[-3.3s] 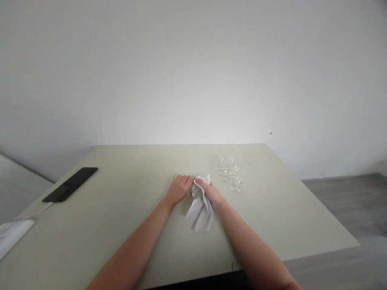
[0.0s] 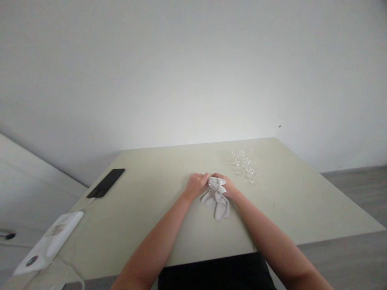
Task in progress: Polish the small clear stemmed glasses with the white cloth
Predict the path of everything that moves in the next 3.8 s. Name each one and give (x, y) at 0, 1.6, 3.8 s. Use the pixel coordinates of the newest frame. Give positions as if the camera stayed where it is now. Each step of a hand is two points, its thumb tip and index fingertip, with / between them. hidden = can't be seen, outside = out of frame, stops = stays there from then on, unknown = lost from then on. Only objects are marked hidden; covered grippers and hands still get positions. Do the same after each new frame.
small clear stemmed glass: (204, 181) (206, 183) (210, 174)
left hand: (207, 181)/(207, 180) (208, 181)/(208, 181) (206, 170)/(212, 166)

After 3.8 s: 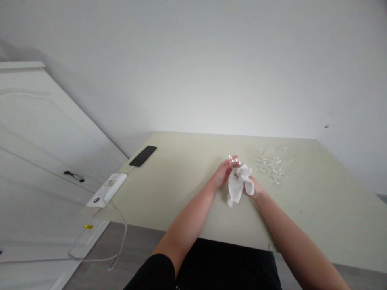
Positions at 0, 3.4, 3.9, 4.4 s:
white cloth: (239, 184) (246, 167) (238, 169) (235, 170)
left hand: (231, 160)/(237, 158) (244, 171)/(240, 163) (253, 180)/(248, 176) (250, 179)/(246, 176)
right hand: (236, 173)/(233, 175) (250, 159)/(238, 163) unknown

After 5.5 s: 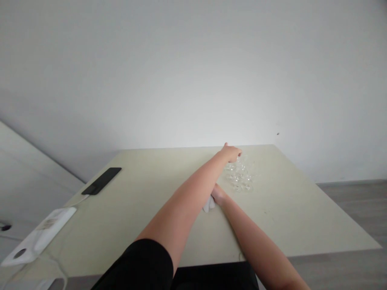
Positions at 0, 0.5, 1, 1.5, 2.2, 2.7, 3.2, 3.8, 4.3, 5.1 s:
white cloth: (209, 204) (198, 196) (195, 206) (195, 206) (201, 212) (207, 215) (203, 241) stops
bunch of small clear stemmed glasses: (236, 165) (200, 153) (171, 161) stops
bunch of small clear stemmed glasses: (244, 180) (244, 180) (244, 180) (244, 180) (244, 180) (241, 180) (232, 180) (167, 184) stops
left hand: (233, 159)/(239, 158) (199, 150)/(200, 148) (170, 159)/(171, 157) (174, 160)/(171, 161) (237, 167)/(252, 167) (243, 174)/(246, 176) (228, 177)/(229, 177) (164, 182)/(165, 181) (166, 177)/(165, 176) (170, 177)/(166, 172)
right hand: (201, 180)/(197, 183) (199, 183)/(198, 191) (195, 195)/(195, 200) (196, 194)/(196, 199) (195, 193)/(195, 198) (194, 197)/(190, 194) (191, 226)/(190, 227) (188, 233)/(188, 239) (190, 230)/(190, 233) (191, 229)/(190, 233)

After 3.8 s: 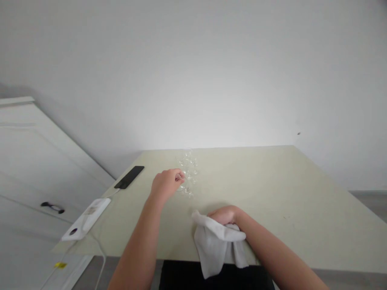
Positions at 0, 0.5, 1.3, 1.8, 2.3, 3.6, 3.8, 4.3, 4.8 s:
white cloth: (216, 242) (217, 239) (218, 240) (216, 239) (213, 219) (222, 190) (223, 187) (230, 183) (223, 199)
bunch of small clear stemmed glasses: (184, 182) (182, 179) (183, 181) (176, 179) stops
small clear stemmed glass: hidden hidden hidden hidden hidden (191, 181) (192, 182) (209, 179) (210, 186)
left hand: (181, 180)/(182, 179) (182, 176)/(182, 174) (187, 176)/(183, 171) (191, 174)/(186, 170) (204, 190)/(203, 190) (195, 190)/(186, 186) (200, 185)/(192, 181) (213, 178)/(210, 175) (212, 185)/(214, 188)
right hand: (204, 230)/(204, 236) (205, 228)/(205, 231) (206, 227)/(205, 230) (205, 228)/(204, 231) (208, 198)/(208, 207) unknown

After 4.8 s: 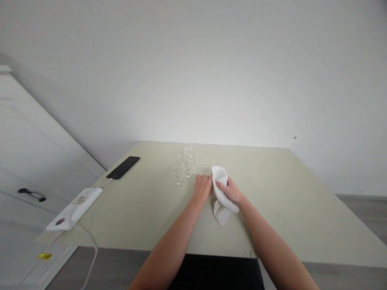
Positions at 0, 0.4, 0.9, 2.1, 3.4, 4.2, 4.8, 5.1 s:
white cloth: (222, 195) (225, 197) (225, 197) (222, 194) (228, 200) (230, 200) (229, 197) (228, 185)
small clear stemmed glass: (209, 182) (212, 182) (211, 181) (206, 185) (211, 185) (213, 186) (214, 184) (211, 171)
left hand: (211, 181)/(213, 184) (213, 182)/(215, 182) (212, 182)/(214, 182) (214, 185)/(214, 183) (213, 186)/(217, 183) (213, 189)/(217, 184) (214, 184)/(217, 181) (219, 175)/(215, 172)
right hand: (216, 182)/(214, 182) (218, 178)/(215, 183) (217, 180)/(215, 179) (215, 189)/(216, 178) (222, 190)/(225, 190) (223, 190)/(225, 191) (222, 186)/(225, 188) (224, 178)/(223, 175)

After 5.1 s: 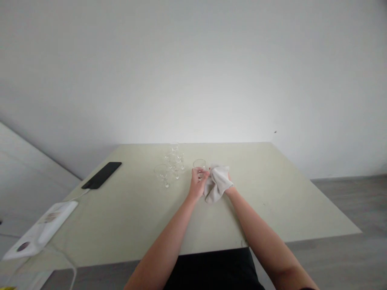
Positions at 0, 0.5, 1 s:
white cloth: (216, 182) (211, 191) hidden
small clear stemmed glass: (200, 170) (203, 173) (204, 176)
right hand: (213, 176)/(212, 173) (205, 187)/(204, 183) unknown

